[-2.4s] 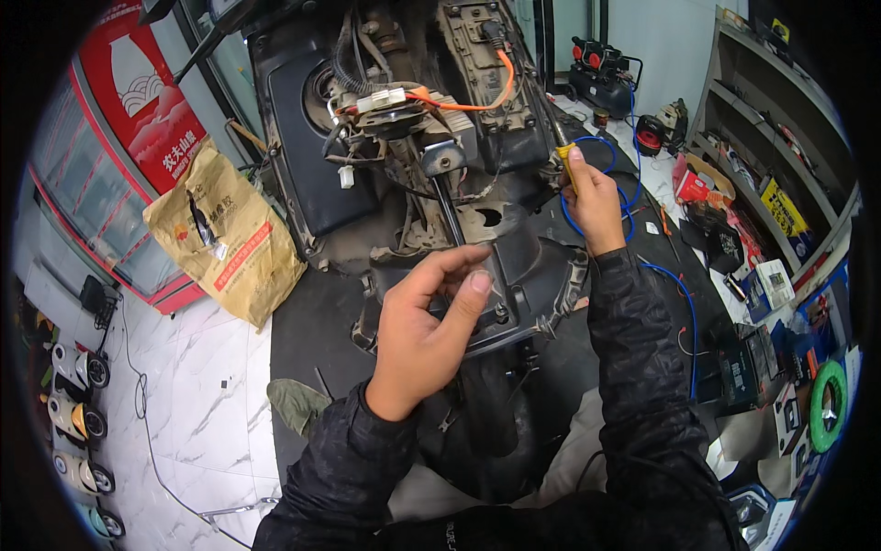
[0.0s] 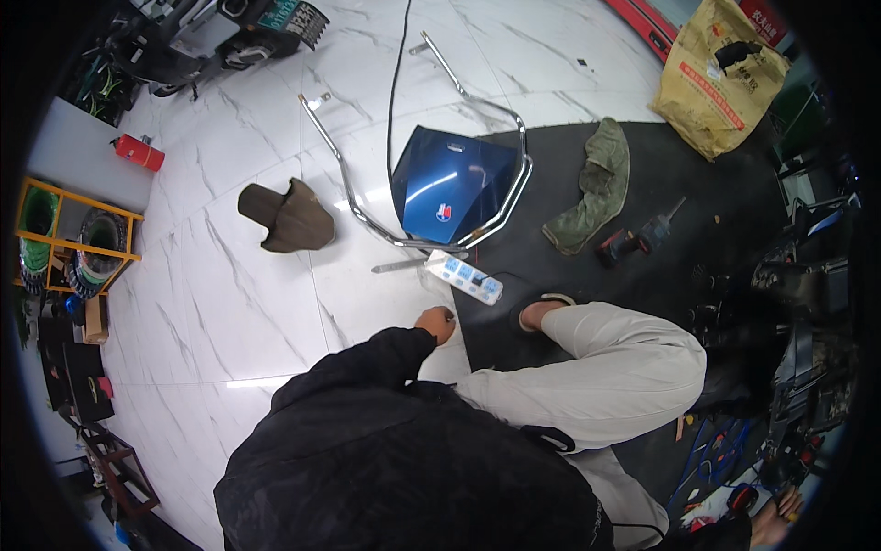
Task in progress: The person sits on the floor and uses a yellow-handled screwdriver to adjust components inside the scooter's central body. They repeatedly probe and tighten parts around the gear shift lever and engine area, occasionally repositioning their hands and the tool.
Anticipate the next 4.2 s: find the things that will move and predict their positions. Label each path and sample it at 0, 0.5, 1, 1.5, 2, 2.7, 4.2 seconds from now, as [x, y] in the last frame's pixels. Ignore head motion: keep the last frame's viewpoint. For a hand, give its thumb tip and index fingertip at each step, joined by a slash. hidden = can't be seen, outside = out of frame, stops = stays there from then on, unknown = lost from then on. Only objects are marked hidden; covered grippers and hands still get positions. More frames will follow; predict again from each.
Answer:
yellow-handled tool with metal shaft: hidden hidden hidden [807, 466] [801, 446] [809, 450] [808, 455]
left hand: [456, 317]/[454, 307] [442, 281]/[435, 251] [475, 304]/[467, 279] [595, 225]/[587, 217] [813, 342]/[811, 337] [806, 344]/[804, 337] [803, 351]/[802, 343]

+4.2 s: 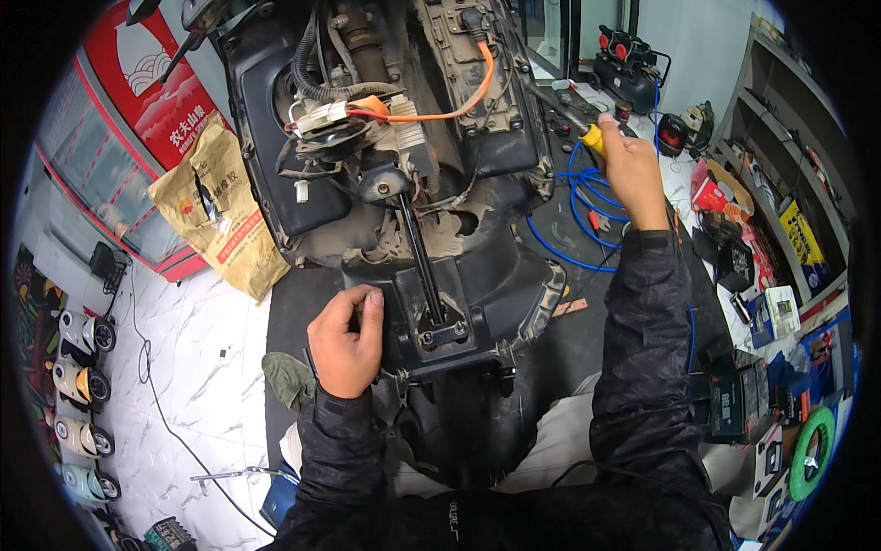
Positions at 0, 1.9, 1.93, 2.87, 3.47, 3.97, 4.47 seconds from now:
right hand: [601, 117]/[606, 165] [582, 120]/[592, 151] stops

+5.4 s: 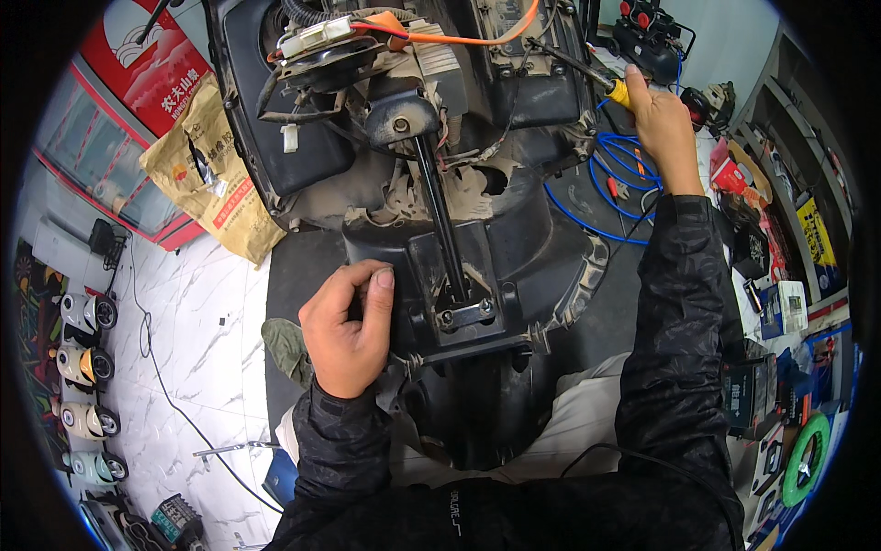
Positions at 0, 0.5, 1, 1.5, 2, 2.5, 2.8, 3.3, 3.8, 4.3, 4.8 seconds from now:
right hand: [625, 76]/[630, 98] [624, 75]/[631, 97] [625, 77]/[630, 97] [631, 82]/[628, 80] [624, 81]/[624, 84] [645, 67]/[642, 111] [642, 69]/[645, 117] [629, 73]/[633, 116] [626, 74]/[631, 116] [628, 70]/[630, 109] [627, 72]/[632, 107]

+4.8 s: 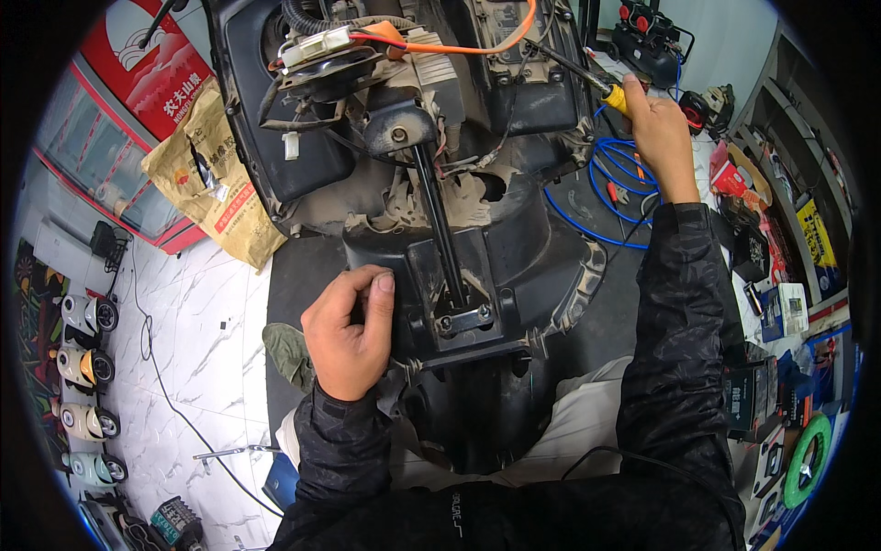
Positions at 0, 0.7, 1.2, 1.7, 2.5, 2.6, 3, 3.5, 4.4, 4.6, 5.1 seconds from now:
right hand: [625, 77]/[630, 112] [624, 78]/[629, 113] [621, 77]/[626, 115] [622, 78]/[626, 118] [622, 77]/[626, 121] [623, 77]/[627, 121] [623, 78]/[627, 119] [622, 78]/[627, 120] [623, 80]/[627, 121] [632, 79]/[631, 127] [648, 95]/[622, 145]

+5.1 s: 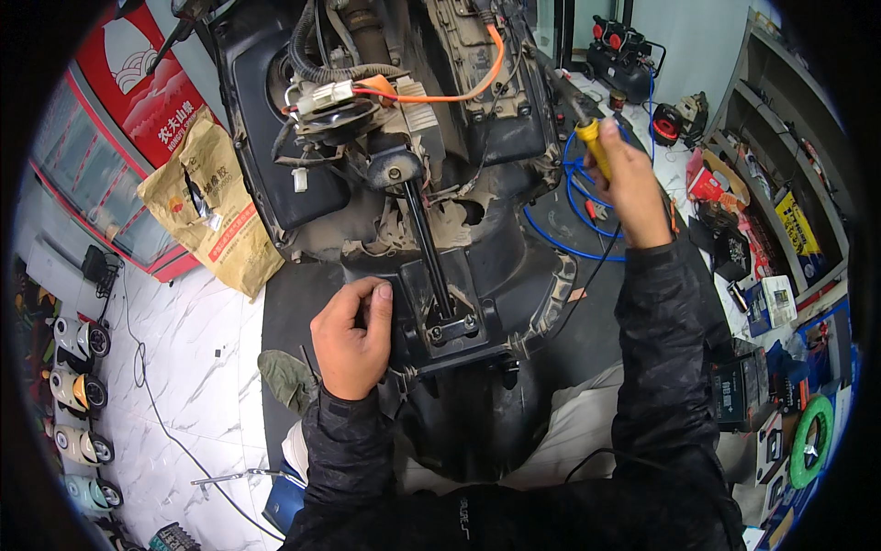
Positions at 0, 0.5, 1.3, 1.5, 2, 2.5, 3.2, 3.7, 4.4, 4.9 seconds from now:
yellow-handled tool with metal shaft: [589, 132] [549, 160] stops
right hand: [607, 119]/[587, 166] [551, 170]/[557, 191] stops

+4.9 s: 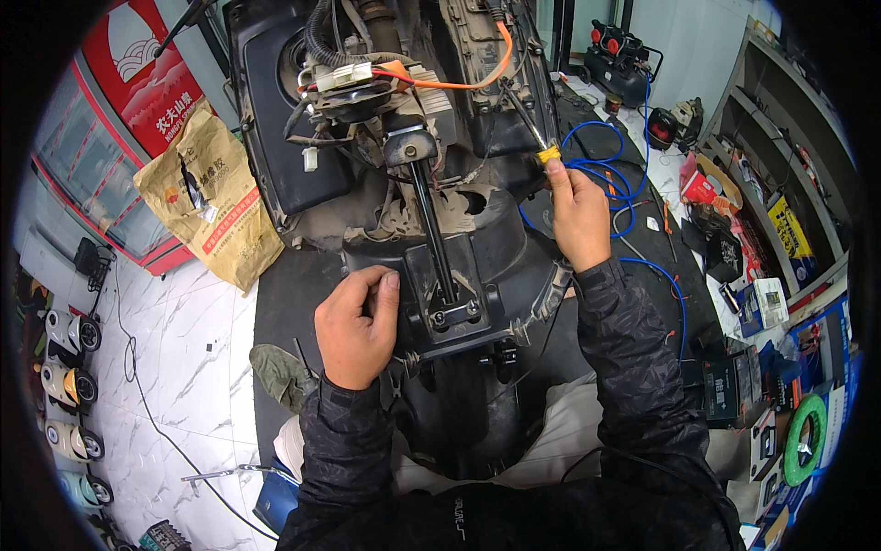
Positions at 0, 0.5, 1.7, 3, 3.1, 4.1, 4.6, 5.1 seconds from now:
yellow-handled tool with metal shaft: [549, 154] [549, 154] [571, 151] [554, 155] stops
right hand: [552, 161]/[554, 186] [552, 161]/[553, 183] [572, 158]/[563, 185] [555, 160]/[554, 184] stops

